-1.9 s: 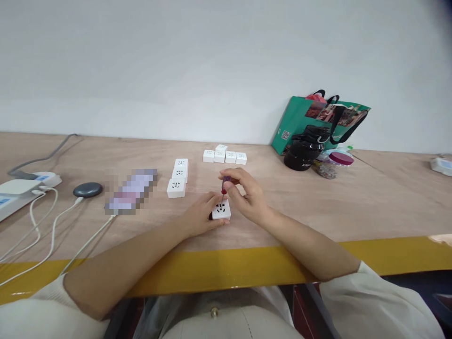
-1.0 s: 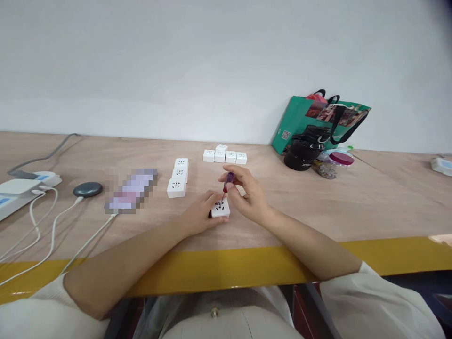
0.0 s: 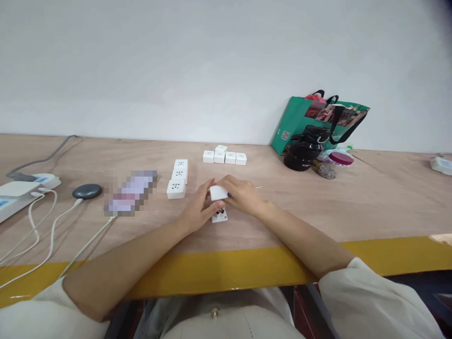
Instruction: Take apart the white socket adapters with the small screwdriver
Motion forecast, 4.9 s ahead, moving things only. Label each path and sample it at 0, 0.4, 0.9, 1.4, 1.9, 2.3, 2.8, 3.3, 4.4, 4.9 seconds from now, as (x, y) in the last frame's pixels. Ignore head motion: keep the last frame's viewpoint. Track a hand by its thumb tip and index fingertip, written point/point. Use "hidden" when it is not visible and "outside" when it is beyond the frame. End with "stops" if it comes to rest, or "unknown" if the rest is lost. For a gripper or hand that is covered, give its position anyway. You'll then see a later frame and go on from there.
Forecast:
small red-handled screwdriver: (254, 188) (263, 189) (271, 190) (270, 190) (249, 182) (249, 173) (237, 188) (235, 191) (226, 188) (227, 190)
white socket adapter shell: (218, 193) (245, 179) (251, 170) (252, 169) (246, 173) (252, 171) stops
white socket adapter shell: (176, 189) (176, 189) (176, 189) (176, 189) (176, 189) (181, 193) (224, 210) stops
socket base with metal contacts: (220, 215) (219, 211) (218, 201) (220, 193) (216, 181) stops
left hand: (222, 201)/(215, 179) (221, 220)/(225, 200) (221, 207)/(223, 195) (221, 198)/(224, 186) (217, 186)/(217, 171) (182, 201)/(182, 193) (223, 220)/(224, 204) (223, 220)/(223, 204) (228, 223)/(231, 204) (228, 224)/(233, 204)
right hand: (222, 194)/(215, 187) (246, 176)/(248, 179) (256, 163)/(255, 169) (256, 162)/(255, 168) (249, 180)/(244, 174) (242, 168)/(240, 171) (239, 164)/(239, 180) (234, 171)/(236, 186) (229, 177)/(220, 173) (228, 181)/(221, 180)

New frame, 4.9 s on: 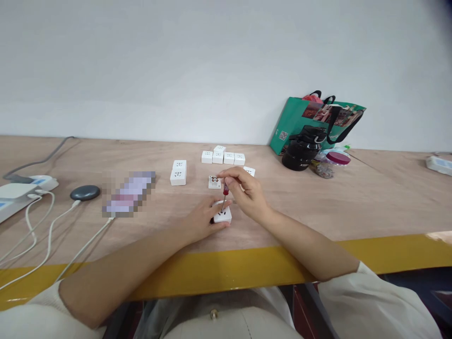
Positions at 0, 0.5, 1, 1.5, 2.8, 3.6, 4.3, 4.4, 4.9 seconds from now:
small red-handled screwdriver: (226, 191) (224, 189) (224, 188) (223, 188) (225, 184) (225, 185) (252, 193) (252, 191) (262, 191)
white socket adapter shell: (222, 214) (221, 213) (221, 213) (220, 211) (219, 208) (219, 208) (209, 197) (211, 196) (247, 180)
left hand: (227, 224)/(232, 205) (227, 223)/(230, 205) (227, 223)/(230, 204) (226, 222)/(229, 203) (226, 219)/(225, 197) (226, 218)/(227, 200) (217, 197)/(215, 185) (218, 198)/(214, 183) (220, 211)/(224, 200)
right hand: (226, 182)/(219, 180) (223, 185)/(221, 173) (223, 187)/(218, 176) (222, 187)/(219, 175) (223, 187)/(219, 171) (223, 187)/(220, 173) (219, 202)/(207, 193) (220, 198)/(211, 191) (247, 179)/(249, 180)

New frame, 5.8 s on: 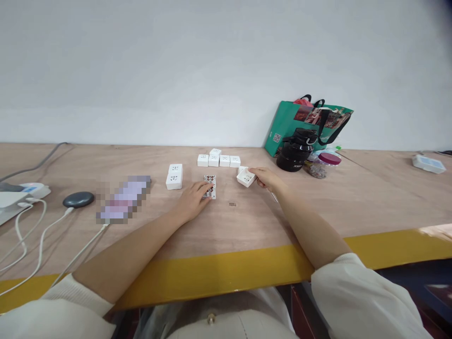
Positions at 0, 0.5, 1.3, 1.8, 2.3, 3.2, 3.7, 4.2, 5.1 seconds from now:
small red-handled screwdriver: (272, 193) (273, 191) (278, 186) (240, 191) (233, 202) (222, 195) (219, 195) (219, 192) (237, 181)
white socket adapter shell: (246, 178) (253, 171) (243, 181) stops
white socket adapter shell: (174, 182) (174, 182) (178, 184) (221, 216) (222, 217) (222, 217) (221, 217) (220, 216) (215, 207)
left hand: (210, 196)/(215, 186) (211, 197)/(213, 186) (181, 191)/(174, 185) (228, 227)/(224, 206) (230, 228)/(225, 207) (230, 228)/(227, 204) (229, 226)/(227, 203) (229, 226)/(227, 201) (224, 213)/(220, 195)
right hand: (248, 170)/(250, 176) (256, 163)/(255, 170) (247, 185)/(243, 180) (247, 167)/(243, 183) (238, 181)/(234, 200) (215, 194)/(212, 189) (218, 191)/(212, 186) (218, 192)/(213, 183) (230, 187)/(220, 181)

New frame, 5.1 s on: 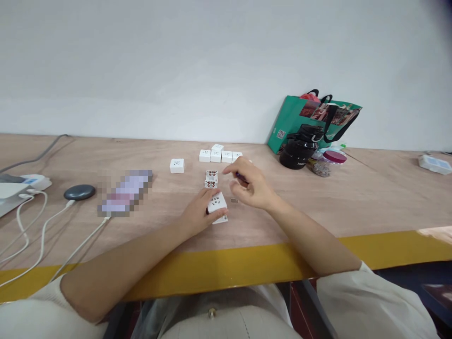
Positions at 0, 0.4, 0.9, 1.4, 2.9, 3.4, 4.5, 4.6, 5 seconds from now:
small red-handled screwdriver: (240, 177) (254, 190) hidden hidden (260, 169) (271, 182) (243, 174) (240, 178) (234, 192)
white socket adapter shell: (217, 202) (211, 198) (245, 183) (246, 182) (245, 173) (235, 178) (241, 172) stops
white socket adapter shell: (177, 166) (177, 166) (177, 166) (177, 166) (177, 166) (177, 166) (182, 199) (200, 219) (221, 216)
socket base with metal contacts: (220, 219) (220, 219) (219, 212) (214, 202) (212, 197) (211, 197) (210, 193) stops
left hand: (226, 210)/(221, 191) (218, 194)/(218, 185) (223, 217)/(226, 207) (217, 206)/(220, 197) (215, 202)/(219, 192) (213, 201)/(218, 191) (186, 208)/(183, 198) (206, 231)/(203, 209) (228, 228)/(225, 205)
right hand: (232, 183)/(222, 177) (219, 200)/(207, 193) (245, 181)/(248, 182) (244, 174)/(247, 182) (248, 167)/(251, 169) (238, 185)/(238, 177) (246, 158)/(244, 170) (245, 156)/(242, 171) (234, 168)/(236, 185)

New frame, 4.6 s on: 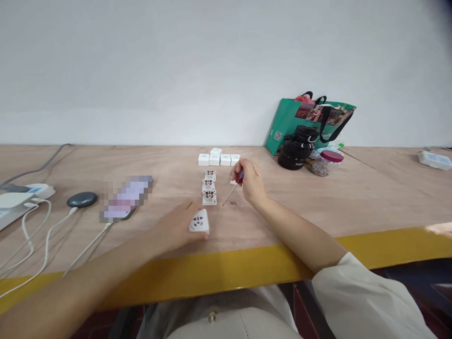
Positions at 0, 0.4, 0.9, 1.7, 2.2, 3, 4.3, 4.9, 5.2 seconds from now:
small red-handled screwdriver: (238, 181) (231, 194) (223, 206) (220, 196) (219, 195) (219, 193) stops
white socket adapter shell: (199, 222) (220, 219) (221, 220) (221, 222) (221, 221) (221, 221) (220, 219) stops
left hand: (206, 234)/(203, 212) (228, 230)/(225, 207) (227, 229)/(226, 207) (227, 231)/(230, 212) (226, 231)/(229, 210) (227, 231)/(229, 211) (226, 229)/(224, 203) (225, 226)/(225, 201) (225, 226)/(224, 199)
right hand: (241, 159)/(239, 173) (231, 171)/(234, 187) (217, 192)/(219, 205) (216, 194)/(214, 191) (218, 189)/(213, 184) (215, 193)/(210, 188) (219, 192)/(210, 183) (220, 193)/(211, 178) (218, 192)/(214, 177)

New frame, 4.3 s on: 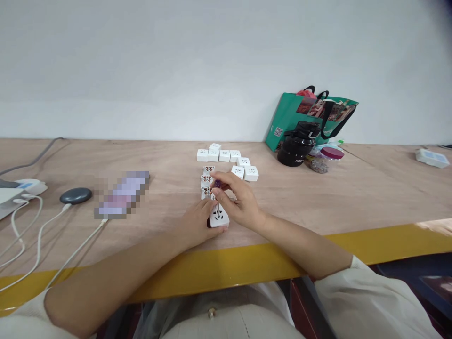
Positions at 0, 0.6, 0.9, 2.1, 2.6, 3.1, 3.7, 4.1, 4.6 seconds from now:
small red-handled screwdriver: (218, 189) (217, 189) (218, 188) (221, 184) (243, 171) (251, 193) (266, 195) (274, 196) (247, 188)
white socket adapter shell: (219, 217) (218, 215) (218, 214) (215, 211) (214, 207) (214, 205) (244, 187) (247, 178) (240, 182)
socket base with metal contacts: hidden hidden hidden hidden (218, 222) (218, 222) (212, 211) (212, 209) (210, 206)
left hand: (225, 226)/(223, 200) (223, 223)/(224, 198) (224, 223)/(223, 196) (221, 219)/(219, 200) (221, 216)/(219, 194) (221, 210)/(215, 186) (214, 214)/(218, 204) (215, 213)/(218, 203) (213, 210)/(217, 201)
right hand: (218, 189)/(209, 180) (219, 190)/(211, 175) (218, 189)/(213, 174) (218, 186)/(215, 167) (237, 178)/(228, 167) (224, 204)/(212, 199) (243, 181)/(244, 182) (249, 168)/(250, 177) (240, 187)/(239, 180)

